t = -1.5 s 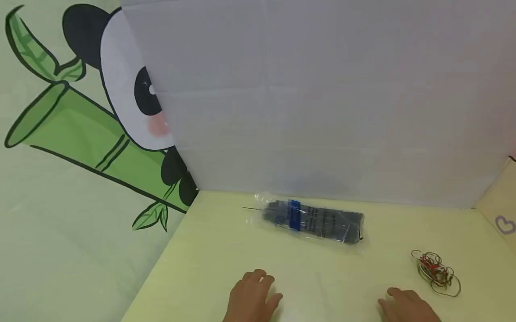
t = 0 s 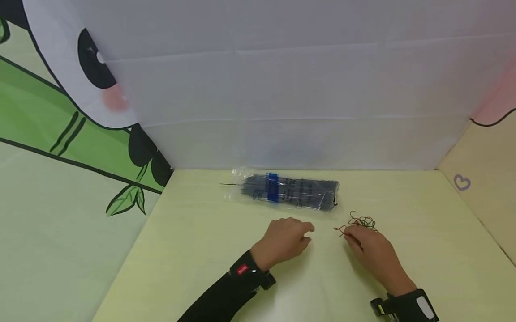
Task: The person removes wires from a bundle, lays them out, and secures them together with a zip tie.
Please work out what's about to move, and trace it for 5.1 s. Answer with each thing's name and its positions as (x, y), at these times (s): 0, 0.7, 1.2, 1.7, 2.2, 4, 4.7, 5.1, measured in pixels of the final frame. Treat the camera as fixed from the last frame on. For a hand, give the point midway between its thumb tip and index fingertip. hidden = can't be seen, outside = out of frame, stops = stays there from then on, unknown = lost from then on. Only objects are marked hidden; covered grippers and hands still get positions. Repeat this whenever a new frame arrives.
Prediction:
tangled bundle of wires: (362, 223) (374, 220) (374, 217) (425, 225) (415, 208) (419, 223) stops
red wire: (343, 230) (328, 228) (323, 229) (320, 224) (322, 219) (280, 253) (288, 249) (306, 243)
left hand: (303, 237) (294, 229) (276, 233) (245, 226) (241, 224) (212, 236) (211, 239) (216, 241)
right hand: (336, 236) (347, 238) (350, 232) (372, 227) (381, 221) (396, 241) (351, 244) (382, 249)

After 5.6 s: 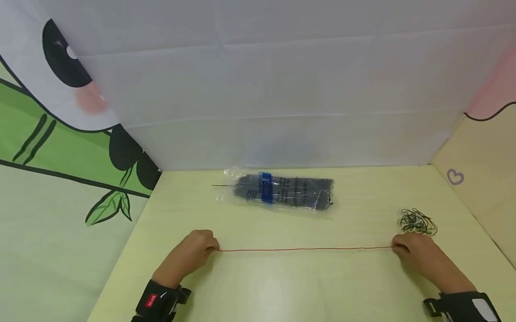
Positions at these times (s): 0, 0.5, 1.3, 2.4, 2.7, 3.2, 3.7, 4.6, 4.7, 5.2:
tangled bundle of wires: (417, 222) (417, 222) (417, 222) (417, 222) (406, 219) (398, 225) (366, 230) (381, 220) (382, 218) (389, 208)
red wire: (306, 249) (309, 244) (314, 245) (336, 258) stops
dark brown wire: hidden hidden hidden hidden hidden hidden (356, 223) (346, 213) (343, 213) (332, 212)
left hand: (210, 251) (203, 245) (208, 248) (249, 252) (244, 253) (261, 242) (345, 225) (309, 208) (300, 208) (274, 213)
right hand: (384, 250) (394, 251) (408, 252) (406, 241) (401, 225) (388, 220) (352, 227) (369, 224) (373, 221) (382, 212)

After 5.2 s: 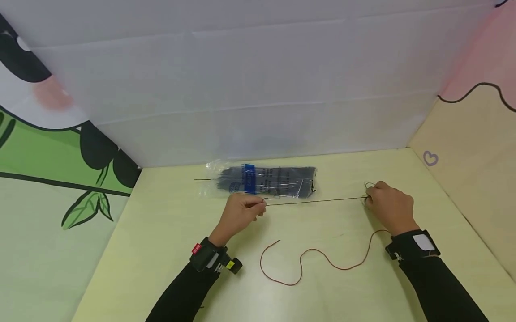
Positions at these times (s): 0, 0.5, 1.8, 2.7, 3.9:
tangled bundle of wires: (368, 194) (373, 188) (354, 180) (345, 186) (344, 198)
dark brown wire: (314, 201) (306, 199) (295, 202) (295, 199) (289, 203)
left hand: (257, 206) (233, 207) (228, 210) (222, 210) (218, 209)
right hand: (362, 198) (366, 194) (345, 198) (349, 191) (342, 188)

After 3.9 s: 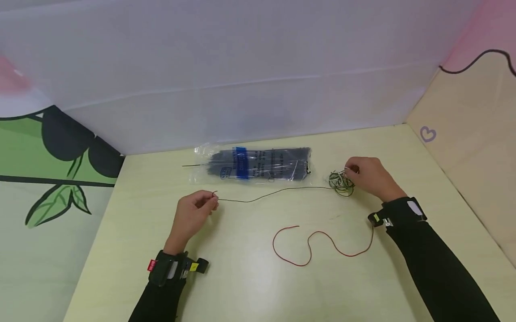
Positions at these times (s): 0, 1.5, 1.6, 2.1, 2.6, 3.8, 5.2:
tangled bundle of wires: (341, 182) (349, 180) (355, 171) (380, 164) (393, 169) stops
dark brown wire: (284, 189) (282, 190) (283, 187) (286, 182) (271, 212) (308, 220) (323, 244)
left hand: (209, 199) (209, 197) (204, 198) (192, 197) (190, 198) (222, 233) (266, 242)
right hand: (338, 171) (345, 173) (357, 166) (389, 161) (403, 162) (376, 212) (362, 214)

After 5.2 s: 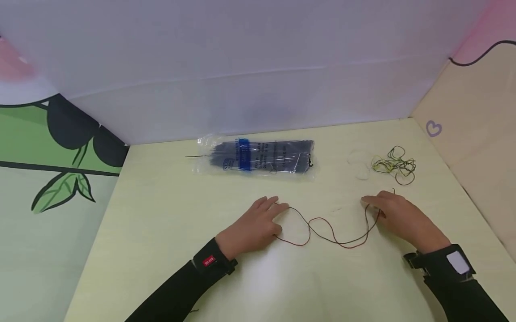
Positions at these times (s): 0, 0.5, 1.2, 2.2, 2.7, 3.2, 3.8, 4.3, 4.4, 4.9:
red wire: (319, 218) (304, 208) (288, 197) (288, 208) (290, 212) (287, 213) (301, 206) stops
dark brown wire: (322, 237) (311, 224) (298, 216) (295, 222) (294, 210) (294, 211) (305, 211) (308, 219) stops
white wire: (358, 165) (358, 165) (358, 165) (358, 165) (358, 165) (358, 165) (358, 165) (361, 160) (358, 163) (325, 169)
left hand: (267, 233) (247, 219) (222, 222) (223, 219) (210, 219) (199, 220) (205, 224) (206, 216) (209, 215) (268, 188)
right hand: (363, 208) (362, 211) (355, 205) (353, 205) (354, 201) (360, 201) (358, 201) (358, 163) (356, 162) (325, 168)

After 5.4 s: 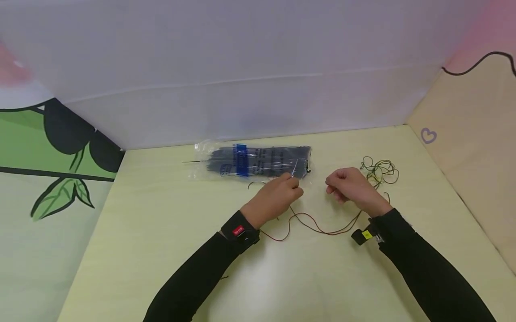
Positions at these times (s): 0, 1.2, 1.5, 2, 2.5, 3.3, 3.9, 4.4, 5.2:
tangled bundle of wires: (380, 172) (393, 159) (390, 161) (400, 172) (400, 172) (391, 171) (357, 174) (339, 182) hidden
white wire: (310, 177) (312, 184) (311, 180) (311, 203) (316, 202) (315, 198) stops
left hand: (287, 194) (230, 199) (219, 196) (214, 216) (225, 219) (232, 210) (266, 188) (323, 176) (278, 155)
right hand: (318, 181) (384, 168) (396, 165) (395, 201) (384, 206) (390, 165) (349, 166) (330, 177) (347, 179)

